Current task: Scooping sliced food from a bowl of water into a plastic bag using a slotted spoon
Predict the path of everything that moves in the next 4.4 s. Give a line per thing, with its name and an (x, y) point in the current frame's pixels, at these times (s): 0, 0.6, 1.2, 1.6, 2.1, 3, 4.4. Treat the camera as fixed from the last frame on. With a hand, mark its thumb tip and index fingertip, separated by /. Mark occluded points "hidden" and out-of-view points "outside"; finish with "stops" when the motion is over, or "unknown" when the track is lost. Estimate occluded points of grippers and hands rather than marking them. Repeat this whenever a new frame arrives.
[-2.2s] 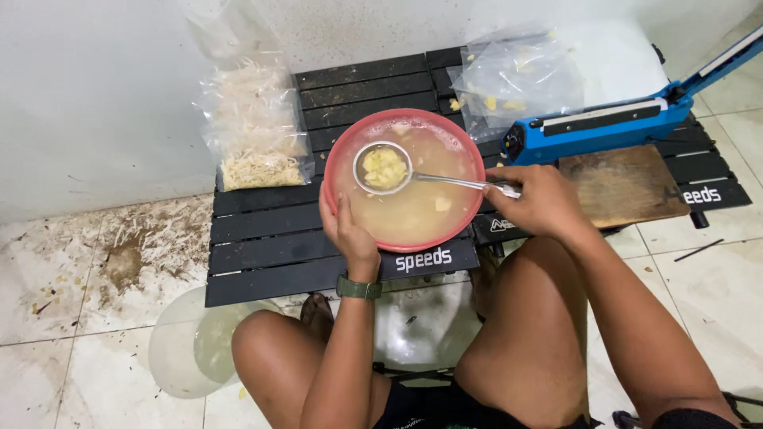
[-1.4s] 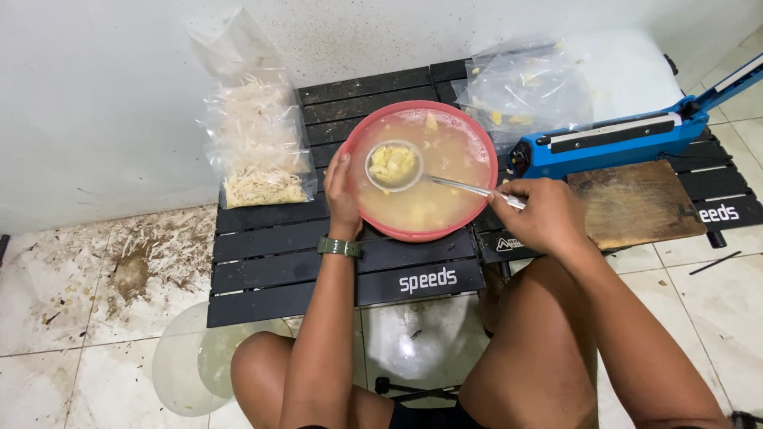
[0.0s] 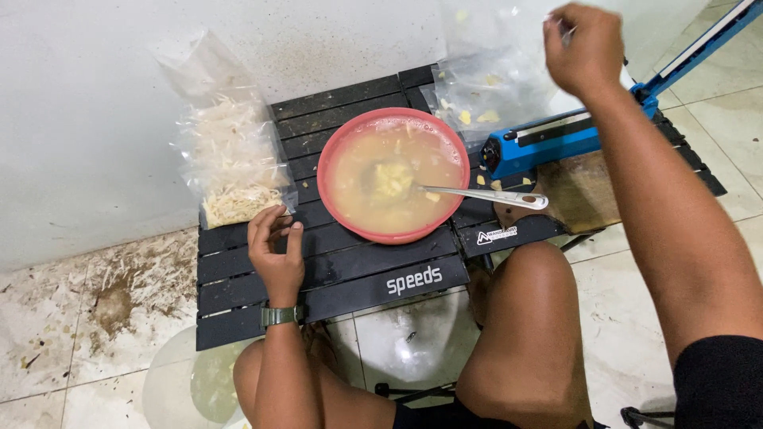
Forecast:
clear plastic bag: (501, 54) (441, 92) (325, 276) (339, 294) (319, 293) (321, 247) (256, 234)
left hand: (295, 223)/(285, 209) (336, 257)/(337, 232) (300, 295)/(292, 276) (325, 296)/(319, 304) (376, 352)/(367, 328) (284, 231)/(293, 225) (242, 260)/(228, 258)
right hand: (547, 21)/(548, 24) (534, 49)/(522, 48) (400, 297)/(398, 266) (389, 280)/(391, 264) (343, 301)/(335, 275) (351, 212)/(352, 207) (350, 289)/(354, 295)

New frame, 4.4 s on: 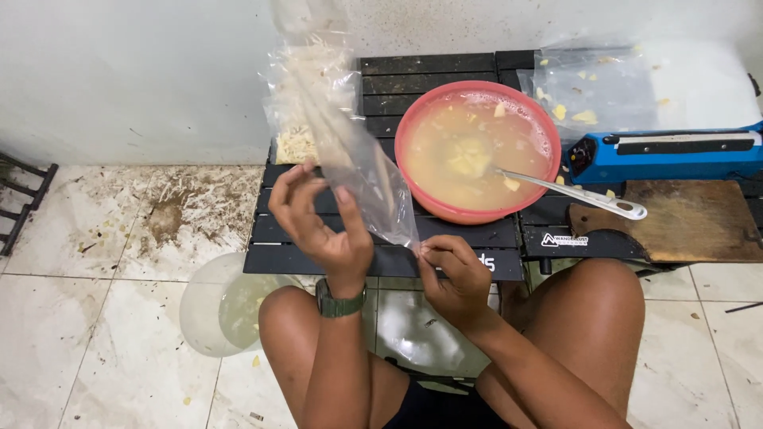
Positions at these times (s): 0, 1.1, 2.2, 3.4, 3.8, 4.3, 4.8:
clear plastic bag: (358, 167) (408, 164) (416, 185) (393, 181) (399, 180) (406, 157) (398, 170)
left hand: (341, 188)/(328, 183) (427, 206)/(420, 209) (427, 201)/(427, 189) (387, 197)/(393, 194) (389, 193)/(388, 196) (348, 196)/(343, 192) (404, 183)/(388, 157)
right hand: (421, 250)/(423, 257) (439, 203)/(440, 165) (427, 197)/(429, 188) (428, 165)/(430, 165) (419, 161)/(418, 161) (441, 129)/(450, 118) (395, 168)/(399, 162)

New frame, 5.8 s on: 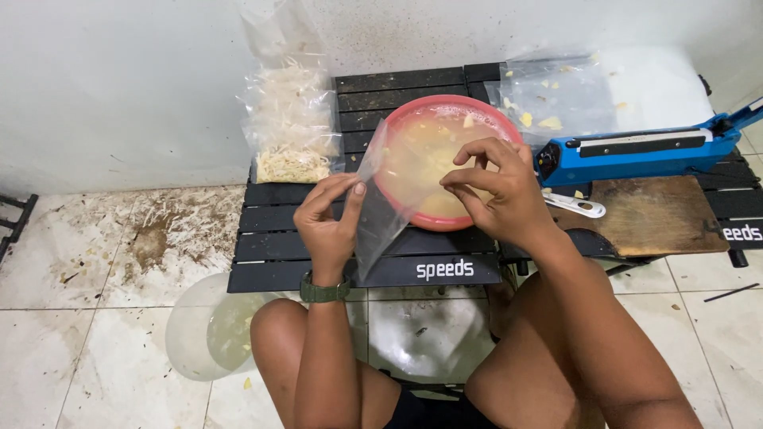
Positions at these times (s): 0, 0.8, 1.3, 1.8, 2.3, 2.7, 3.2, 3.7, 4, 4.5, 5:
metal strainer spoon: (560, 201) (475, 180) (477, 174) (482, 180) (489, 167) (490, 177) (492, 176) stops
left hand: (359, 184)/(358, 178) (363, 191)/(354, 186) (346, 184)/(340, 174) (355, 188)/(354, 181) (356, 186)/(352, 179) (358, 185)/(355, 179) (367, 183)/(364, 175) stops
right hand: (447, 183)/(446, 184) (515, 211)/(528, 192) (538, 193)/(531, 182) (548, 192)/(544, 185) (553, 192)/(552, 182) (547, 215)/(547, 201) (553, 212)/(552, 199) (552, 209)/(552, 197) (549, 213)/(546, 201) (535, 220)/(532, 207) (536, 217)/(533, 205)

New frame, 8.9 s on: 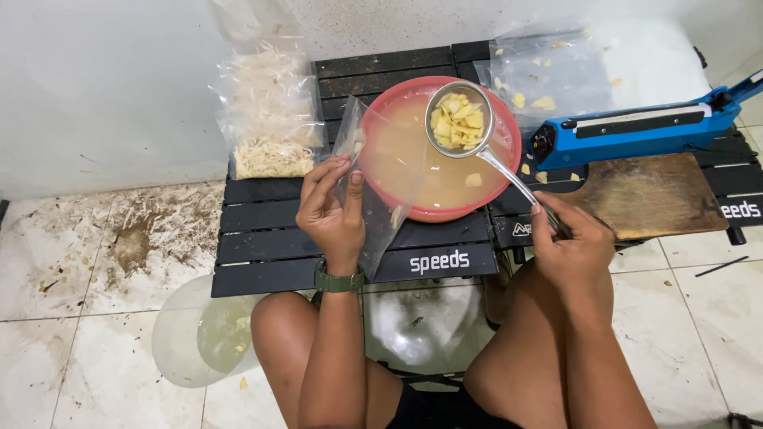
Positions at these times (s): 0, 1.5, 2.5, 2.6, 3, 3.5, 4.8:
metal strainer spoon: (488, 155) (412, 159) (411, 183) (413, 177) (412, 178) (418, 173) (426, 129)
clear plastic bag: (383, 185) (371, 196) (370, 198) (369, 198) (370, 198) (366, 198) (363, 195)
left hand: (358, 172)/(348, 163) (345, 180)/(344, 171) (346, 180)/(344, 174) (342, 180)/(344, 174) (344, 180)/(346, 174) (338, 181)/(340, 176) (331, 173)/(334, 169)
right hand: (535, 206)/(532, 194) (531, 179)/(511, 182) (510, 161)/(495, 162) (524, 163)/(510, 157) (509, 153)/(501, 165) (528, 168)/(505, 168) (540, 124)/(524, 130)

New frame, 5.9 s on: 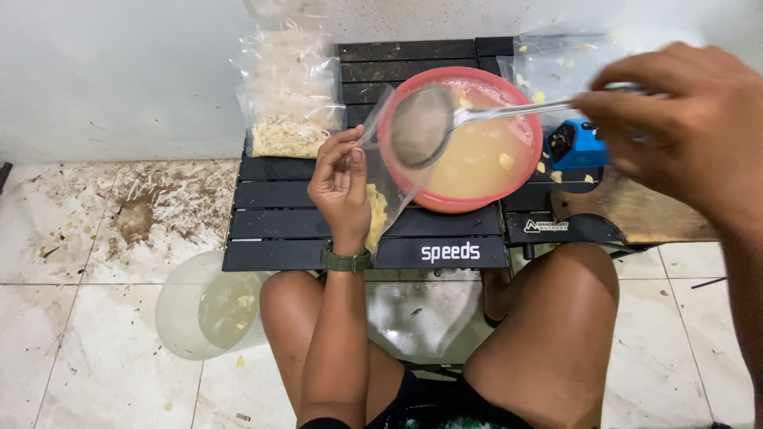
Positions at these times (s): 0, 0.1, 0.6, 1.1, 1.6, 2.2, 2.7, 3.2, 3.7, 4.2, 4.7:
metal strainer spoon: (482, 114) (521, 97) (523, 120) (499, 152) (502, 149) (504, 151) (505, 153) (499, 151) (507, 147) (502, 148) (502, 141)
clear plastic bag: (390, 175) (390, 174) (391, 173) (385, 169) (388, 170) (390, 169) (390, 169) (389, 169) (393, 168) (400, 169) (401, 164)
right hand: (601, 102)/(576, 104) (631, 96)/(624, 101) (580, 156)/(570, 139) (543, 166)/(531, 155) (563, 166)/(558, 154) (569, 170)/(563, 158) (569, 170)/(564, 161) (565, 169)/(559, 157) (572, 183)/(566, 165) (554, 196)/(551, 183) (545, 190)/(544, 177)

